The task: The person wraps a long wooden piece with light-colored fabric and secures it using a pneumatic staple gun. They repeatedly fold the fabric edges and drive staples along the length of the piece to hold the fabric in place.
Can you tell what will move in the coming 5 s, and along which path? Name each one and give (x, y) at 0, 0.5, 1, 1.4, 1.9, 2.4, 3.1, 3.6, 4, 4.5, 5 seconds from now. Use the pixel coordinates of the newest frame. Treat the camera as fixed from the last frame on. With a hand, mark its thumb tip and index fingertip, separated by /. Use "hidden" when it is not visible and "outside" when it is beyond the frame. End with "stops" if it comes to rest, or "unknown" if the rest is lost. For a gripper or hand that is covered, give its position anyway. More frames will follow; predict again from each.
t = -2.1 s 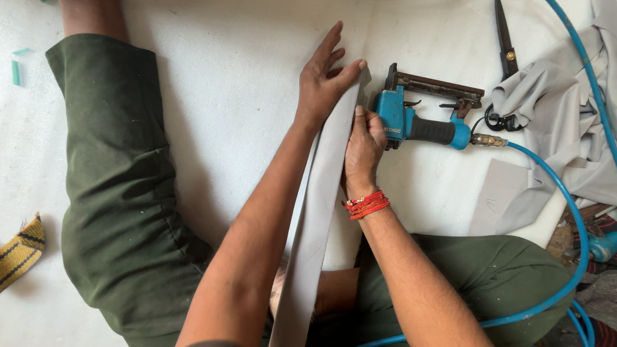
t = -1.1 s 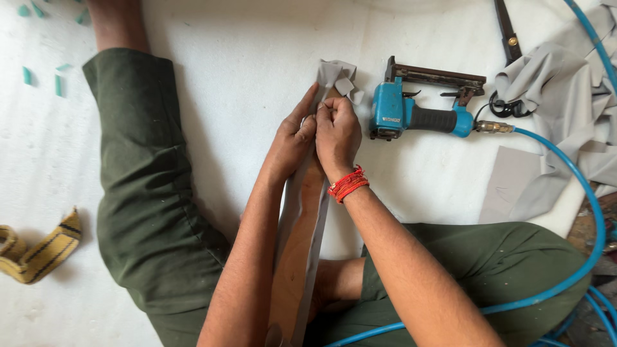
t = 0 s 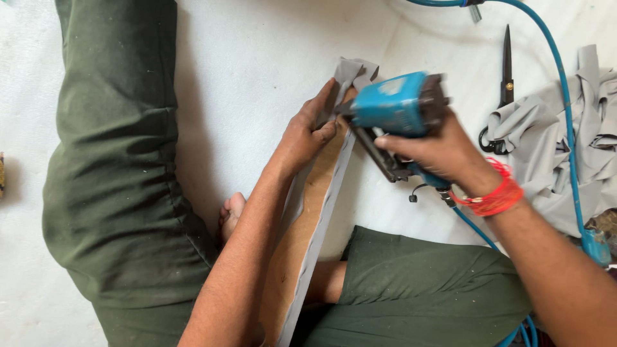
long wooden piece wrapped in light gray fabric: (310, 202) (314, 203) (316, 202) (312, 209) (331, 212) (335, 212) (339, 210) (343, 206) (331, 204) (332, 207) (326, 210)
blue pneumatic staple gun: (401, 120) (390, 118) (393, 108) (416, 124) (425, 134) stops
left hand: (336, 127)/(333, 78) (335, 129)/(332, 80) (337, 129)/(326, 83) (337, 128)/(324, 85) (349, 242)/(334, 168) (353, 228)/(362, 173) (355, 231)/(364, 172) (373, 237)/(367, 170) (387, 91)/(359, 49) (381, 136)/(353, 83) (371, 168)/(354, 110)
right hand: (386, 145)/(392, 115) (378, 147)/(380, 119) (384, 133)/(385, 106) (418, 147)/(435, 110) (368, 153)/(357, 155) (378, 142)/(377, 140) (380, 143)/(376, 143) (386, 140)/(375, 144) (384, 143)/(372, 146) (376, 148)/(363, 145) (372, 145)/(364, 149)

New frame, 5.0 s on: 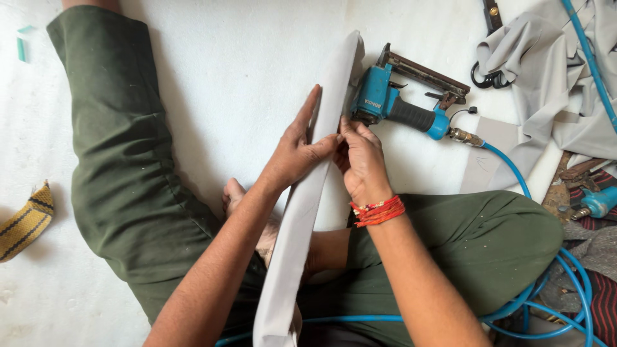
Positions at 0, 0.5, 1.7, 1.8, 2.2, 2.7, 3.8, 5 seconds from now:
long wooden piece wrapped in light gray fabric: (308, 191) (309, 187) (294, 198) (293, 200) (288, 208) (291, 211) (289, 213) (306, 176)
blue pneumatic staple gun: (403, 98) (403, 98) (403, 98) (403, 98) (403, 98) (359, 136) (364, 131) (394, 125)
left hand: (339, 142)/(317, 89) (337, 142)/(317, 90) (309, 130)/(304, 88) (309, 134)/(305, 88) (298, 154)/(291, 97) (299, 163)/(287, 101) (298, 167)/(284, 105) (308, 196)/(290, 143)
right hand: (347, 120)/(339, 125) (348, 117)/(338, 128) (316, 132)/(313, 132) (317, 131)/(313, 130) (384, 147)/(410, 90) (354, 167)/(353, 133) (360, 158)/(361, 132) (307, 129)/(312, 138)

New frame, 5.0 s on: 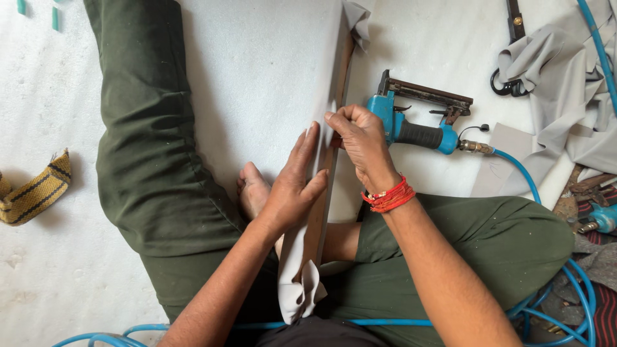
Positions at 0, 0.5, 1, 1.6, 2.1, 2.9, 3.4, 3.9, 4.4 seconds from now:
long wooden piece wrapped in light gray fabric: (324, 159) (324, 159) (327, 158) (326, 154) (326, 165) (319, 170) stops
blue pneumatic staple gun: (415, 118) (415, 118) (415, 118) (415, 118) (415, 118) (398, 108) (362, 121) (360, 136) (359, 137)
left hand: (325, 179)/(312, 124) (329, 178)/(317, 123) (331, 148)/(306, 110) (349, 91)/(316, 50) (328, 128)/(312, 86) (319, 148)/(301, 103) (322, 154)/(302, 104) stops
right hand: (329, 113)/(333, 123) (334, 121)/(338, 129) (343, 122)/(343, 126) (348, 123)/(344, 127) (339, 131)/(333, 131) (389, 137)/(396, 114) (374, 150)/(371, 135) (374, 163)/(371, 148) (374, 164)/(369, 149)

